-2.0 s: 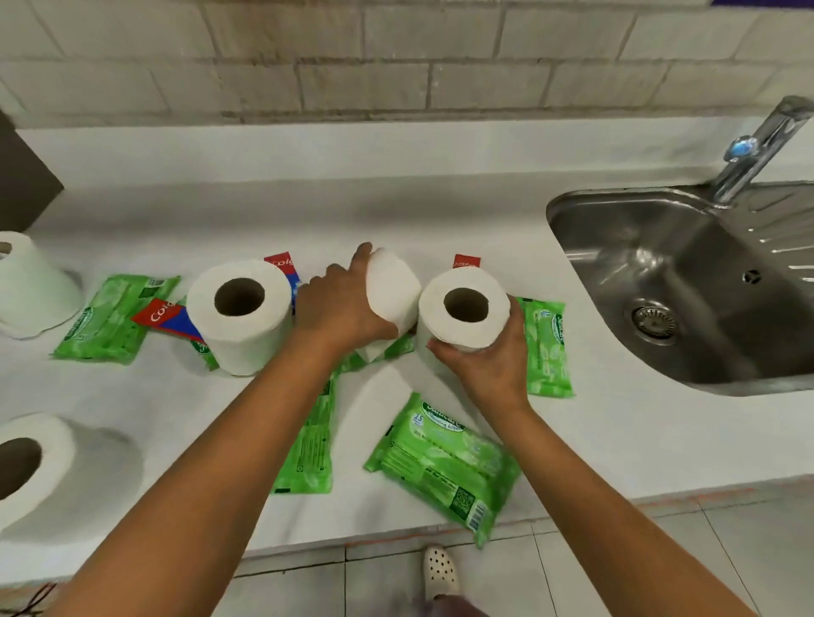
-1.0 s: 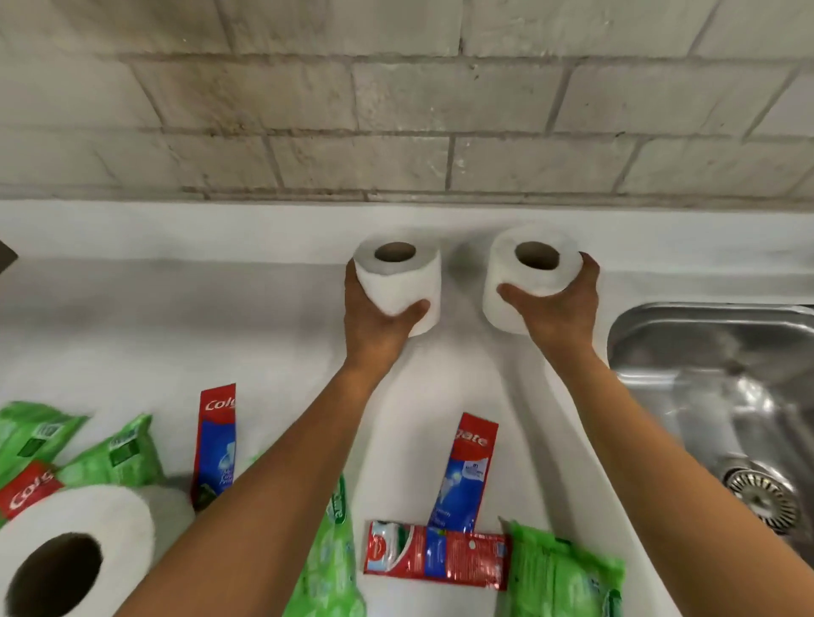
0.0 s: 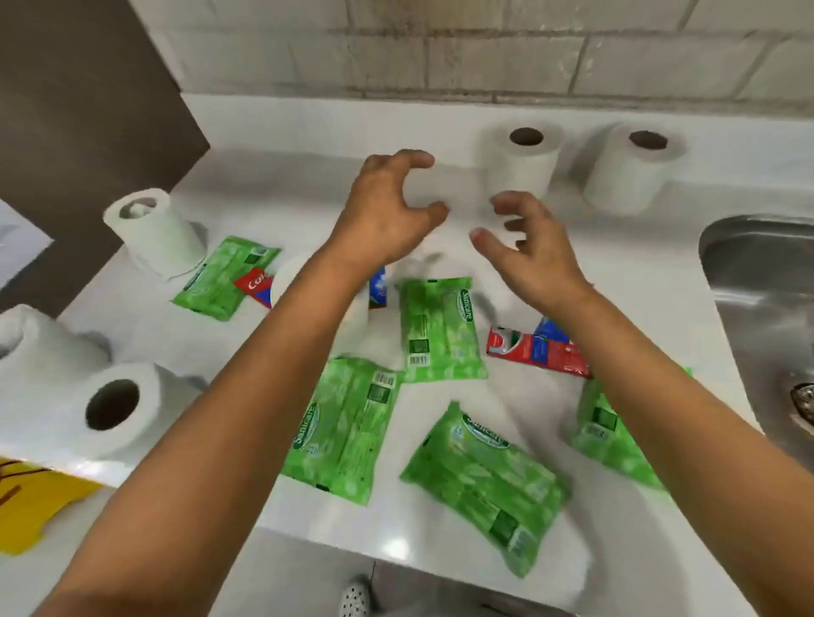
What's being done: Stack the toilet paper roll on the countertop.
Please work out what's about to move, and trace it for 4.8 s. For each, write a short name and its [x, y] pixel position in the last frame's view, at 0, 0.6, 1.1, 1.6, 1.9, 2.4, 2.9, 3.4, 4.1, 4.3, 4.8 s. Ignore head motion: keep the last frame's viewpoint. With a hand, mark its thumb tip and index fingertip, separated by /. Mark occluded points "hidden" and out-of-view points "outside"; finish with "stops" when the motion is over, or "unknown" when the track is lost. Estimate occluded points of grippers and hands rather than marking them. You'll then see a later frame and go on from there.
white toilet paper roll: [318, 303] [321, 309] [320, 300] [339, 269] [492, 203] [720, 91] [676, 94] [528, 111] stops
white toilet paper roll: [137, 407] [137, 407] [143, 408] [166, 323] [321, 224] [523, 106] [538, 91] [540, 100] stops
toilet paper roll with tucked end: [38, 359] [38, 359] [38, 359] [38, 359] [38, 359] [38, 359] [38, 359] [38, 359] [38, 359] [32, 356] [17, 350]
left hand: [438, 194]/[424, 146] [83, 375]/[57, 292] [160, 459]/[91, 374] [191, 352]/[128, 283] [345, 256]/[286, 189] [557, 122]/[505, 62] [563, 106]/[517, 61] [521, 161]/[492, 135] [95, 271]/[87, 251] outside [57, 364]/outside
right hand: [464, 237]/[483, 205] [297, 369]/[353, 284] [285, 340]/[348, 281] [307, 297]/[376, 251] [459, 230]/[536, 189] [669, 111]/[734, 70] [643, 117]/[708, 76] [635, 176]/[672, 172] [239, 266]/[252, 244] [185, 273]/[204, 245] [142, 275]/[184, 230]

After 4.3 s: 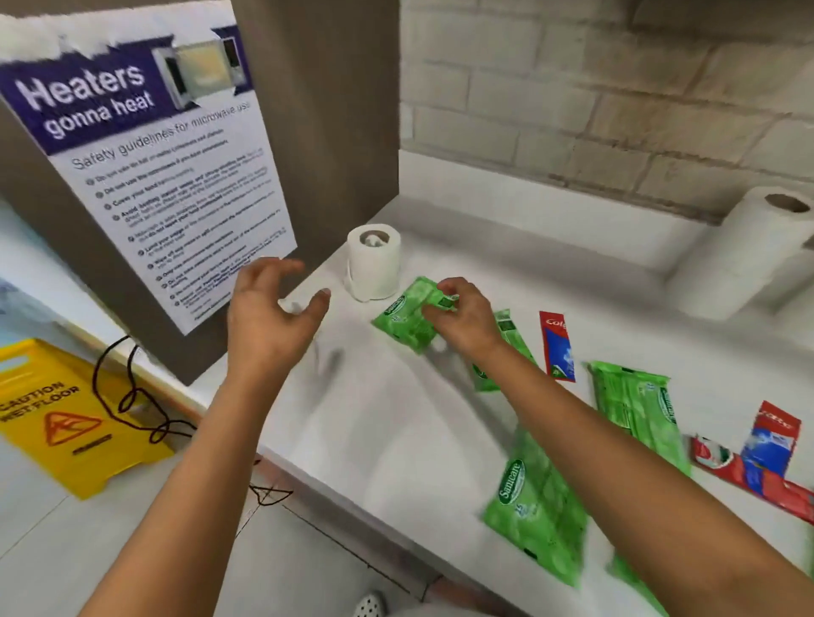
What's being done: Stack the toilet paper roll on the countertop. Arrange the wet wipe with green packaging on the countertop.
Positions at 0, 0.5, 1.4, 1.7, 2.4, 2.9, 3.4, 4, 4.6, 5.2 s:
toilet paper roll with tucked end: [271, 343] [273, 333] [315, 255] [392, 229] [750, 227] outside outside outside stops
toilet paper roll with loose sheet: [374, 261] [374, 261] [379, 241] [485, 223] outside outside outside outside stops
green wet wipe pack: [640, 413] [640, 413] [640, 413] [640, 413] [640, 413] [640, 413] [640, 413] [640, 413] [640, 413] [619, 405]
left hand: [328, 288]/[300, 262] [304, 355]/[250, 299] [340, 270]/[301, 234] [418, 244]/[381, 201] [797, 235]/[717, 186] outside outside/[785, 138] [749, 257]/[730, 234] [578, 345]/[572, 326] [441, 342]/[414, 294]
right hand: [424, 307]/[437, 286] [372, 296]/[406, 266] [352, 256]/[394, 230] [461, 240]/[511, 210] outside outside outside outside [668, 388]/[687, 363] [593, 406]/[642, 384]

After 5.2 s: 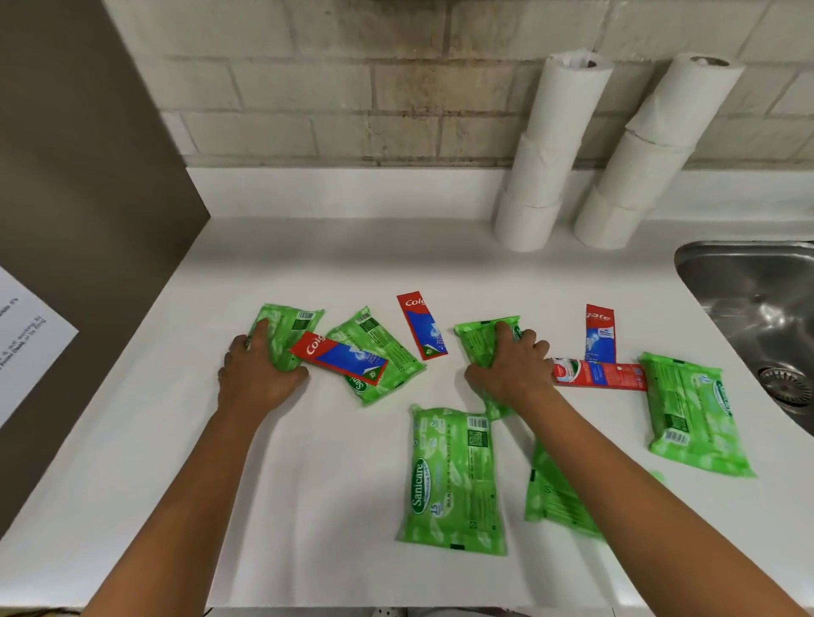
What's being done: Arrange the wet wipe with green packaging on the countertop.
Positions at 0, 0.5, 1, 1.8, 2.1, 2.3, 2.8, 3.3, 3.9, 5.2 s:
green wet wipe pack: [282, 335] [259, 323] [360, 244] [404, 236] [401, 243] stops
green wet wipe pack: [373, 355] [373, 355] [373, 355] [373, 355] [373, 355] [373, 355] [360, 374] [352, 378] [374, 326] [408, 222]
green wet wipe pack: [491, 356] [488, 348] [469, 265] [461, 235] [464, 245] stops
green wet wipe pack: [453, 478] [453, 478] [453, 478] [453, 478] [453, 478] [453, 478] [454, 479] [446, 426] [483, 341] [461, 228]
left hand: [309, 367]/[263, 326] [270, 340]/[229, 302] [373, 254]/[340, 219] [427, 241]/[396, 218] [407, 272]/[383, 250] [391, 310]/[367, 288] [385, 366]/[370, 323] [376, 377]/[353, 332] [387, 301]/[365, 273] [431, 222]/[410, 197]
right hand: [471, 367]/[502, 329] [467, 346]/[503, 314] [451, 261]/[484, 234] [438, 232]/[464, 211] [442, 263]/[457, 243] [449, 298]/[460, 277] [413, 434]/[470, 396] [424, 436]/[462, 375] [472, 336]/[500, 288] [469, 238]/[486, 214]

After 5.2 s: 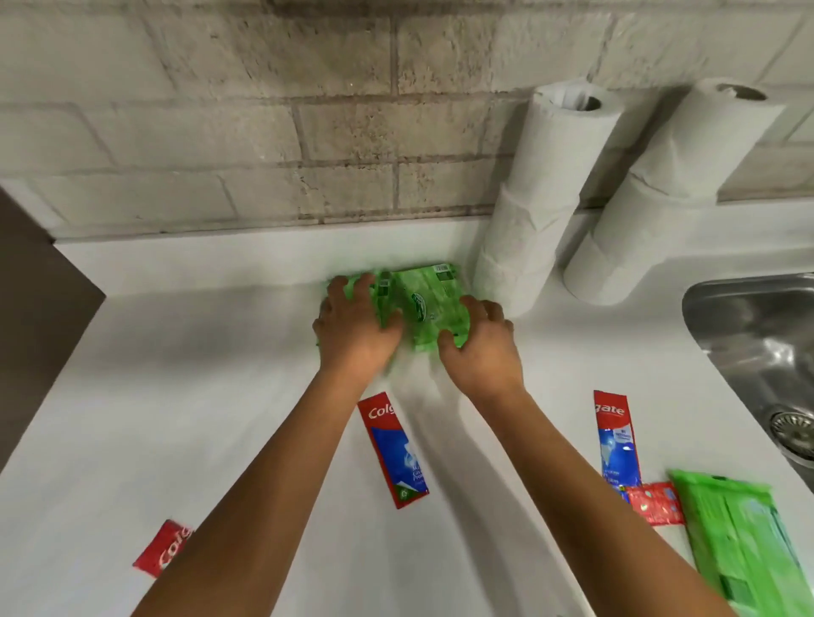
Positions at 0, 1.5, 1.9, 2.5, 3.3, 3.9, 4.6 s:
green wet wipe pack: hidden outside [541, 601] [283, 390] [288, 315] [276, 345] [276, 345]
green wet wipe pack: [744, 545] [710, 509] [646, 483] [443, 375] [380, 302] [281, 300] [285, 305]
left hand: [395, 308]/[365, 273] outside outside/[490, 530] [288, 390]/[255, 332] [278, 296]/[262, 286] [219, 315]/[212, 303] [310, 386]/[314, 365]
right hand: [446, 329]/[465, 291] [734, 586]/[800, 518] [668, 580]/[693, 467] [428, 407]/[473, 341] [355, 318]/[393, 263] [259, 306]/[289, 272] [467, 377]/[475, 340]

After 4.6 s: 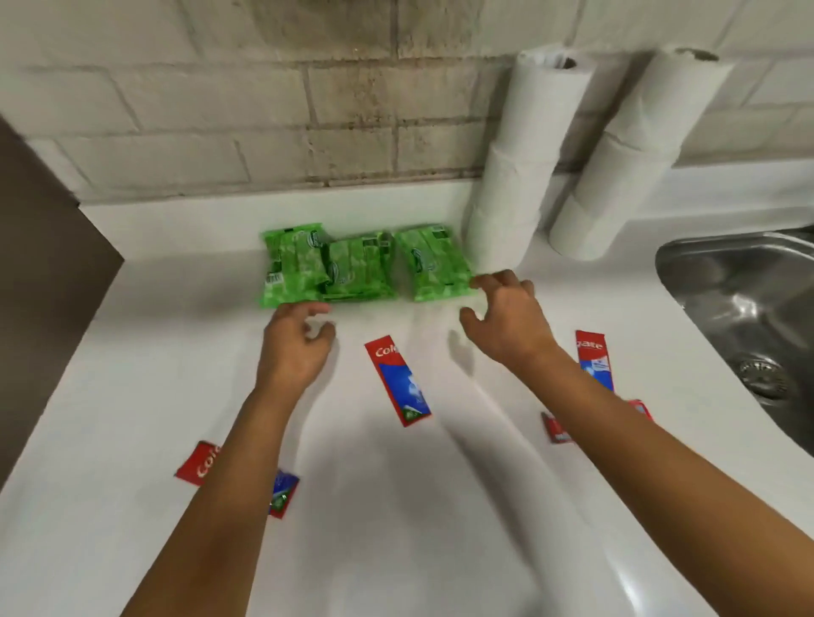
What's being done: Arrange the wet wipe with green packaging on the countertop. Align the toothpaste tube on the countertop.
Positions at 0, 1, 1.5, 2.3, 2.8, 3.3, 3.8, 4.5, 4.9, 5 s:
red and blue Colgate sachet: [398, 379] [399, 366] [396, 373] [273, 376] [220, 309] [225, 279] [208, 283] stops
red toothpaste sachet: [595, 421] [588, 423] [583, 416] [395, 373] [342, 351] [319, 320] [223, 273] [227, 262] [238, 277] [238, 277]
left hand: [327, 323]/[329, 306] [404, 395]/[382, 353] [403, 401]/[389, 387] [260, 398]/[263, 362] [215, 323]/[218, 296] [222, 294]/[229, 280] [185, 297]/[178, 287] [186, 295]/[183, 291] [203, 384]/[193, 368] [203, 405]/[186, 389]
right hand: [466, 309]/[473, 280] [590, 435]/[591, 406] [596, 429]/[594, 410] [424, 395]/[402, 382] [358, 367]/[342, 353] [325, 332]/[309, 318] [227, 298]/[200, 259] [208, 293]/[213, 264] [338, 350]/[338, 318] [390, 364]/[390, 334]

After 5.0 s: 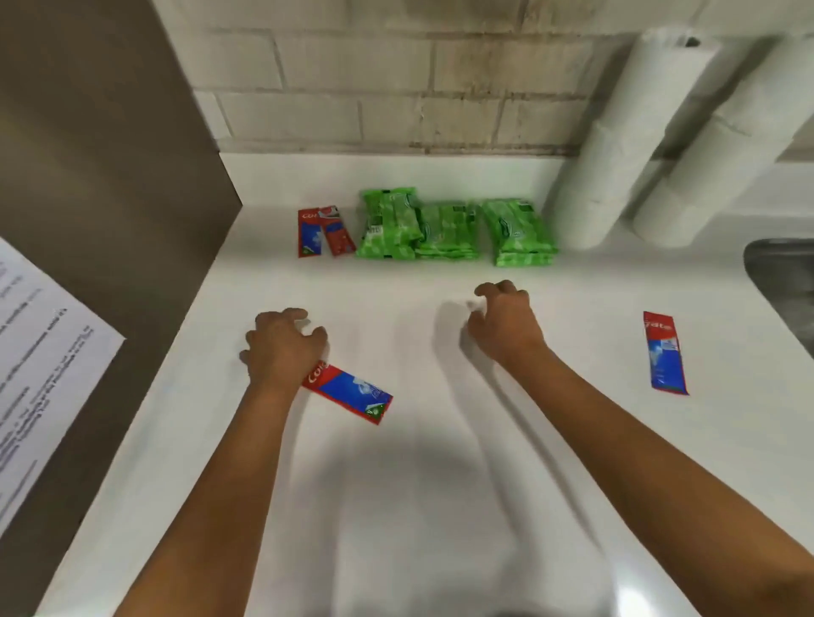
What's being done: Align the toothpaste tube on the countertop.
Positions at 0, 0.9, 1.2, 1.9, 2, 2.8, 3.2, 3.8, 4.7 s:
red and blue Colgate sachet: [346, 391] [379, 400] [381, 402] [389, 427] [376, 417] [247, 224] [244, 215] [230, 218] [258, 226]
red and blue Colgate sachet: [665, 352] [604, 363] [608, 373] [531, 391] [499, 382] [326, 259] [299, 226] [262, 226] [290, 229]
left hand: [316, 326]/[300, 312] [378, 408]/[362, 389] [369, 419]/[352, 408] [385, 408]/[384, 394] [370, 404]/[373, 380] [254, 259]/[252, 230] [254, 238]/[254, 220] [255, 260]/[247, 246] [470, 218]/[471, 201]
right hand: [478, 313]/[478, 289] [626, 390]/[631, 377] [611, 393]/[625, 370] [543, 405]/[538, 391] [517, 391]/[510, 382] [342, 279]/[328, 261] [309, 248]/[304, 237] [280, 241]/[280, 223] [508, 217]/[501, 206]

